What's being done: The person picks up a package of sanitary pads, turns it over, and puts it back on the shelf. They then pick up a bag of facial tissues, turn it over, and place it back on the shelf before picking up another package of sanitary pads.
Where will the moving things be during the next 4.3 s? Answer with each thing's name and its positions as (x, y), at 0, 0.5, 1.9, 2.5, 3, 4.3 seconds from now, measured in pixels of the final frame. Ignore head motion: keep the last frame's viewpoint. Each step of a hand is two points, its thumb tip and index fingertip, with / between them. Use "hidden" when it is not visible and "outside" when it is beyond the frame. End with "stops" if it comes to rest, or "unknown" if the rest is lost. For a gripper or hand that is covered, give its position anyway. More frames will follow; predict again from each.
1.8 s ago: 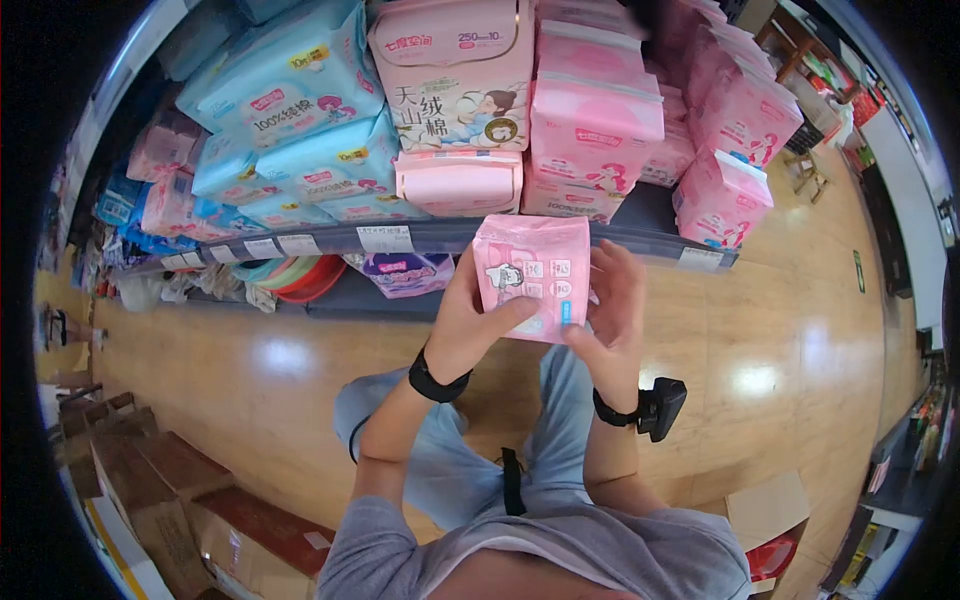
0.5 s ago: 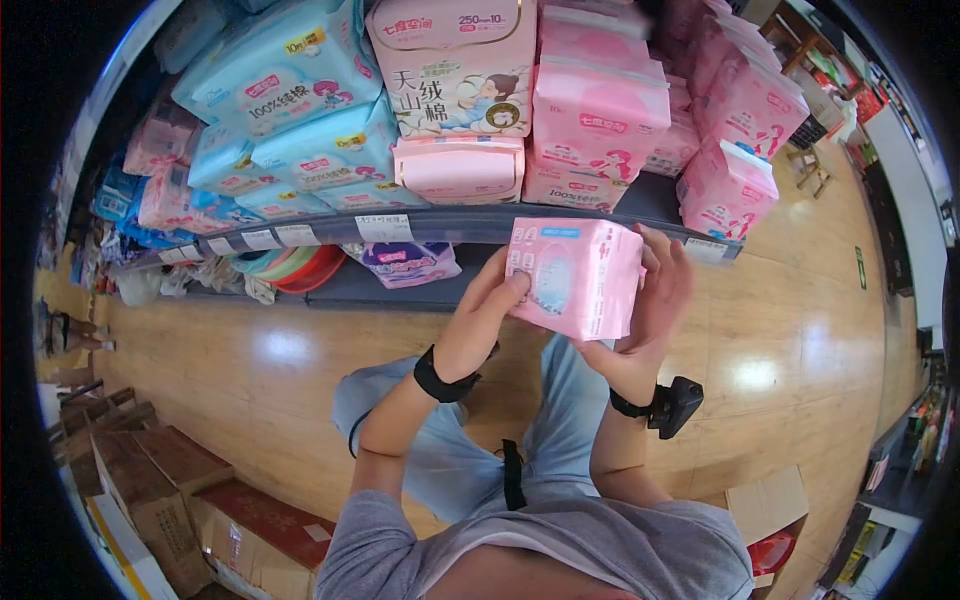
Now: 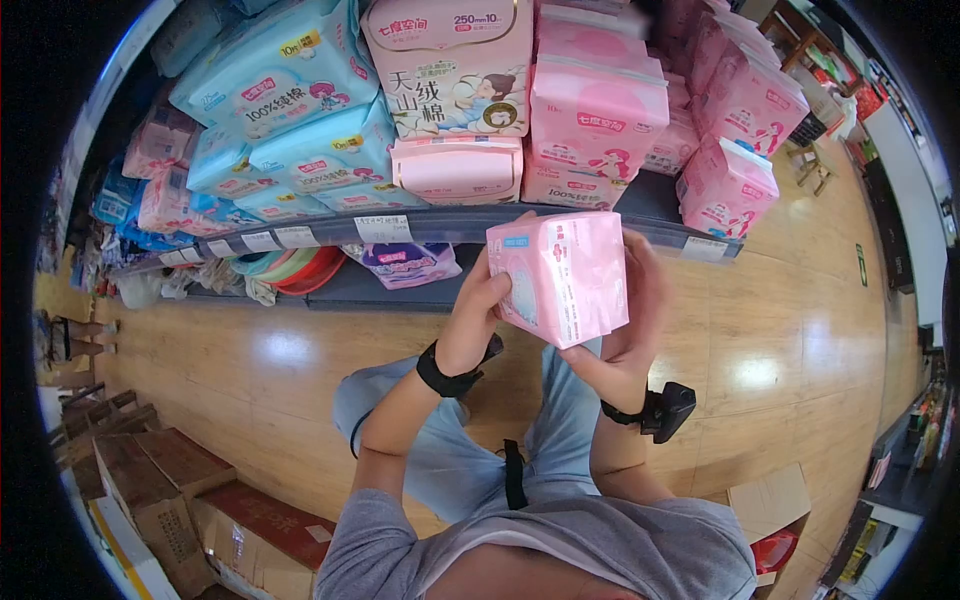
small light pink sanitary pad pack: (559, 277) (571, 267) (536, 284) (528, 357) (671, 201) (667, 169)
left hand: (495, 263)/(523, 230) (542, 307)/(505, 202) (513, 318)/(481, 201) (520, 259)/(541, 255) (544, 295)/(554, 251) unknown
right hand: (558, 352)/(645, 242) (566, 327)/(652, 231) (571, 377)/(614, 260) (538, 416)/(545, 292) (666, 241)/(725, 209) (706, 182)/(783, 186)

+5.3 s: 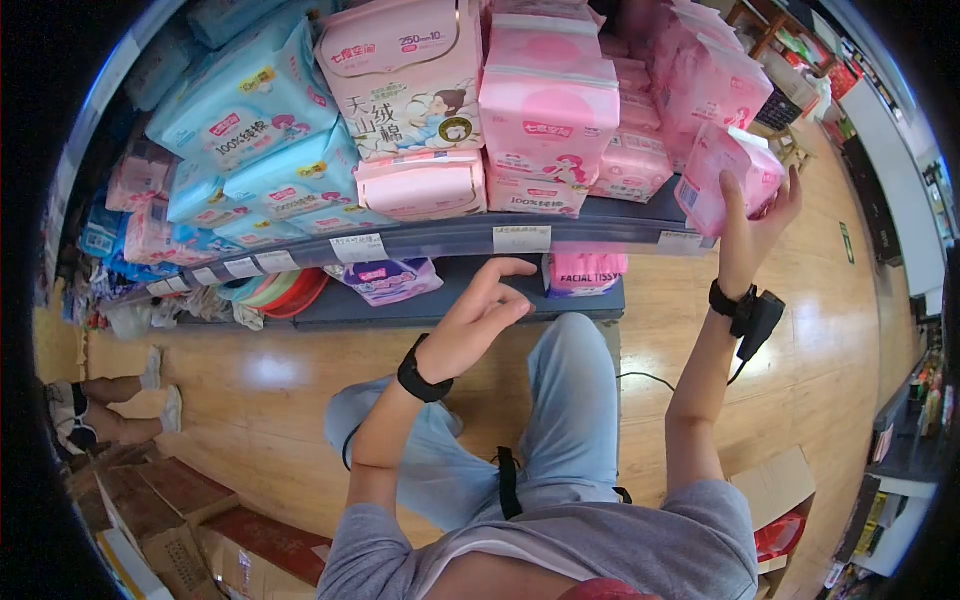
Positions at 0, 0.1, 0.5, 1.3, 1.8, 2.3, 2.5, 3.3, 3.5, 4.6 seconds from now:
pink sanitary pad pack with cartoon girl: (729, 178) (723, 169) (721, 182) (543, 268) (524, 281) (522, 291) (524, 289) (512, 305) (516, 306) (538, 267)
left hand: (520, 304)/(531, 271) (522, 304)/(532, 271) (520, 306)/(528, 273) (562, 351)/(495, 239) (522, 307)/(493, 243) (461, 267)/(504, 258) (452, 258)/(492, 249) (501, 319)/(474, 232) (521, 338)/(481, 234) (474, 282)/(480, 239)
right hand: (726, 173)/(791, 169) (712, 160)/(783, 151) (709, 175)/(791, 173) (537, 327)/(646, 239) (553, 319)/(608, 236) (552, 366)/(612, 240) (531, 367)/(607, 244) (536, 336)/(581, 238) (537, 327)/(585, 233) (563, 321)/(618, 253)

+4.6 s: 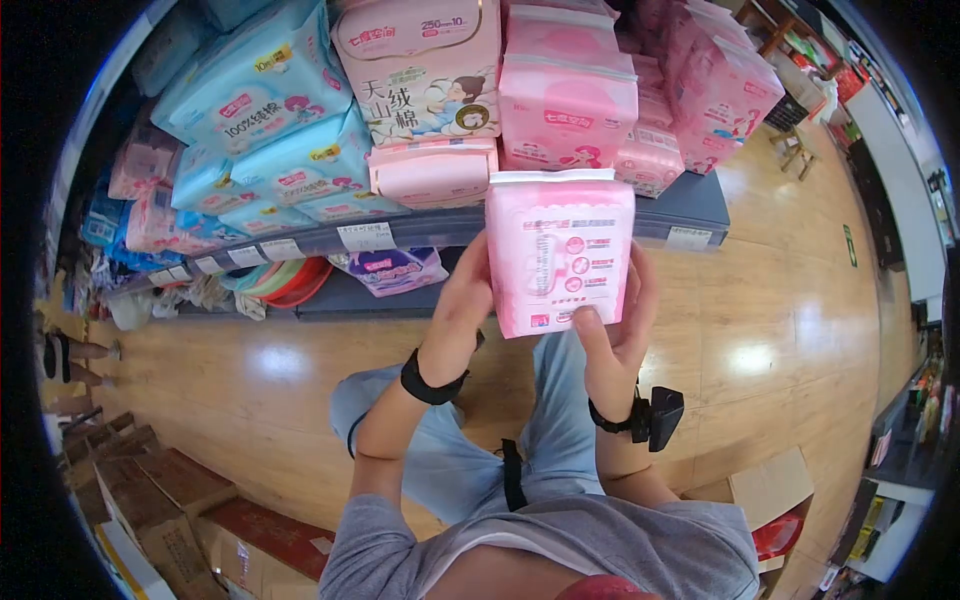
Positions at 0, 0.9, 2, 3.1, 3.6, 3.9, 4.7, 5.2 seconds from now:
pink sanitary pad pack with cartoon girl: (559, 255) (578, 259) (546, 271) (515, 289) (543, 299) (530, 285) (529, 299) (539, 286)
left hand: (488, 271)/(493, 228) (541, 313)/(505, 227) (532, 350)/(463, 215) (526, 358)/(470, 223) (522, 372)/(480, 215) (508, 357)/(462, 215) (527, 369)/(458, 209) (533, 350)/(467, 204)
right hand: (577, 311)/(632, 246) (592, 317)/(667, 254) (563, 356)/(606, 233) (576, 309)/(568, 233) (614, 313)/(566, 278) (598, 293)/(553, 256) (590, 288)/(544, 270) (599, 296)/(557, 265)

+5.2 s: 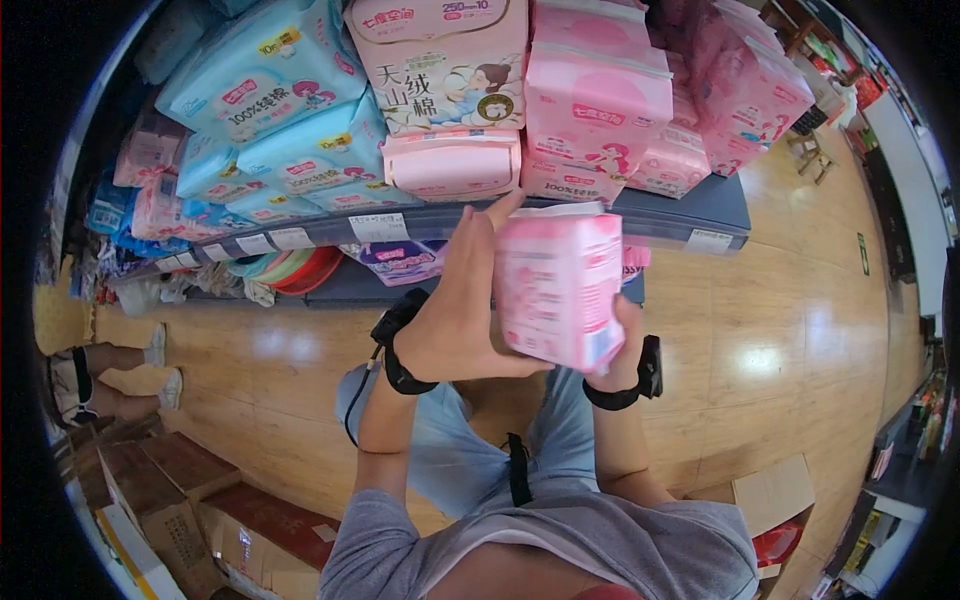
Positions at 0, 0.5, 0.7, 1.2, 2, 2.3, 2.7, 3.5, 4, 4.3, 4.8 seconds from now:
pink sanitary pad pack with cartoon girl: (559, 288) (550, 275) (558, 279) (542, 284) (551, 281) (571, 282) (549, 286) (567, 279) (575, 283) (577, 287) (583, 277)
left hand: (550, 354)/(490, 202) (521, 342)/(515, 215) (529, 350)/(515, 213) (531, 357)/(514, 229) (526, 347)/(533, 228) (549, 348)/(519, 211) (542, 352)/(518, 225) (537, 339)/(545, 227) (565, 360)/(539, 209) (560, 361)/(531, 217) (561, 341)/(557, 250)
right hand: (620, 301)/(577, 265) (621, 289)/(583, 248) (596, 307)/(591, 251) (595, 277)/(557, 257) (620, 289)/(583, 250) (618, 302)/(600, 256) (613, 294)/(590, 244) (632, 296)/(585, 259) (628, 294)/(592, 262) (612, 306)/(578, 280) (564, 338)/(618, 258)

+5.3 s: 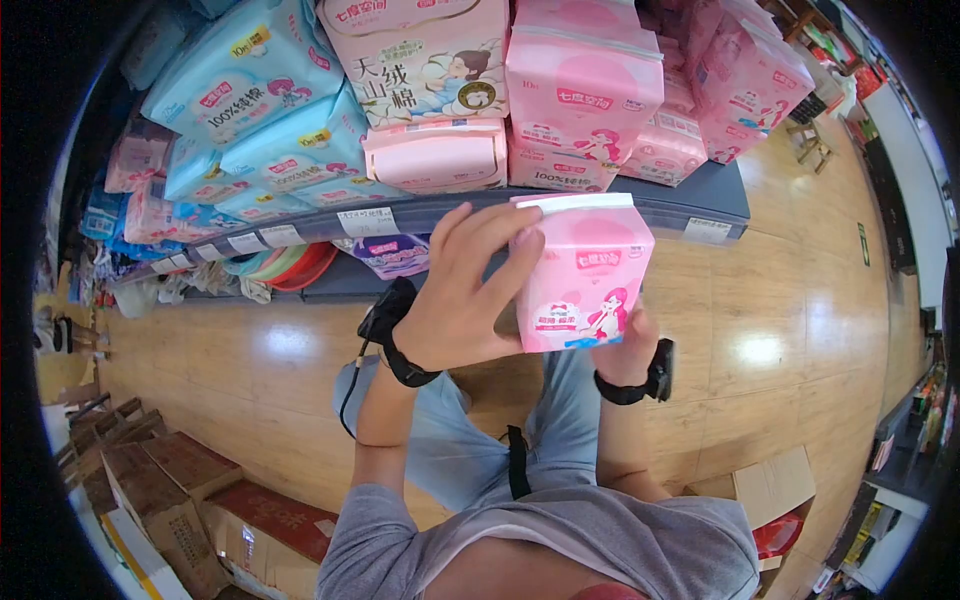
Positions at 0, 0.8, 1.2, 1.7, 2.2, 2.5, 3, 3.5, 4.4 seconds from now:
pink sanitary pad pack with cartoon girl: (581, 273) (575, 261) (580, 293) (603, 287) (783, 190) (745, 169) stops
pink and purple facial tissue bag: (626, 256) (626, 256) (626, 256) (626, 256) (626, 256) (626, 256) (626, 256) (598, 262) (601, 343)
left hand: (536, 339)/(542, 231) (565, 330)/(547, 243) (554, 350)/(537, 216) (566, 355)/(526, 213) (562, 353)/(523, 216) (553, 341)/(509, 209) (540, 335)/(504, 216) (542, 351)/(535, 246) (513, 418)/(444, 217)
right hand: (641, 315)/(607, 247) (572, 323)/(639, 236) (637, 301)/(594, 265) (667, 314)/(613, 259) (739, 204)/(819, 222) (701, 176)/(783, 173) (638, 259)/(676, 241) (620, 247)/(631, 253) (715, 243)/(703, 204)

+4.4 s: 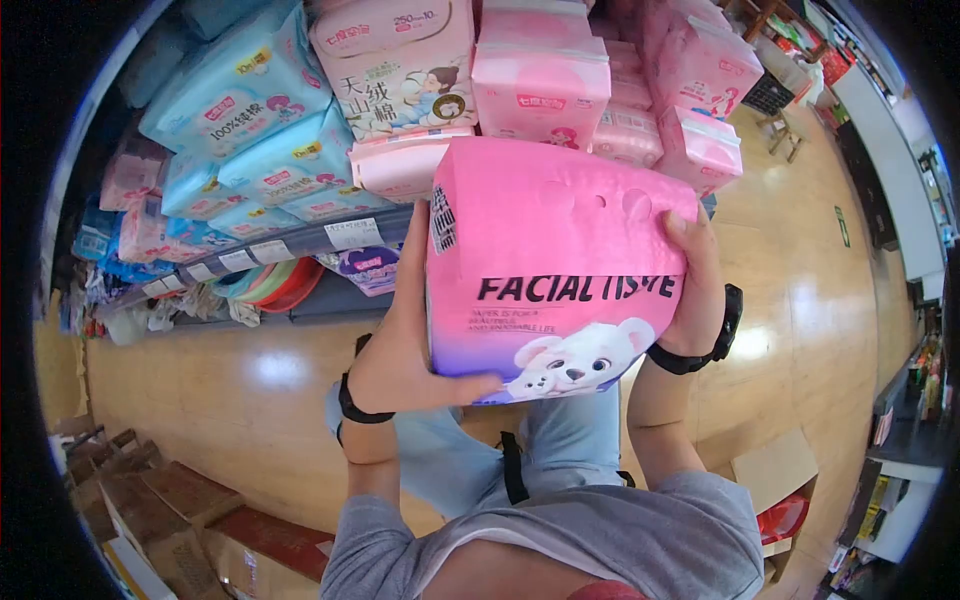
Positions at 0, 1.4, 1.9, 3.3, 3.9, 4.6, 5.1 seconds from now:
pink and purple facial tissue bag: (555, 274) (546, 265) (512, 285) (498, 276) (539, 259) (526, 245) (590, 282)
left hand: (498, 394)/(424, 215) (485, 348)/(409, 207) (479, 369)/(417, 215) (478, 393)/(412, 212) (488, 392)/(421, 214) (538, 407)/(393, 290) (516, 391)/(454, 247)
right hand: (670, 216)/(656, 184) (625, 315)/(648, 228) (625, 297)/(649, 219) (673, 69)/(653, 61) (677, 56)/(658, 54) (531, 434)/(681, 220) (584, 319)/(635, 189)

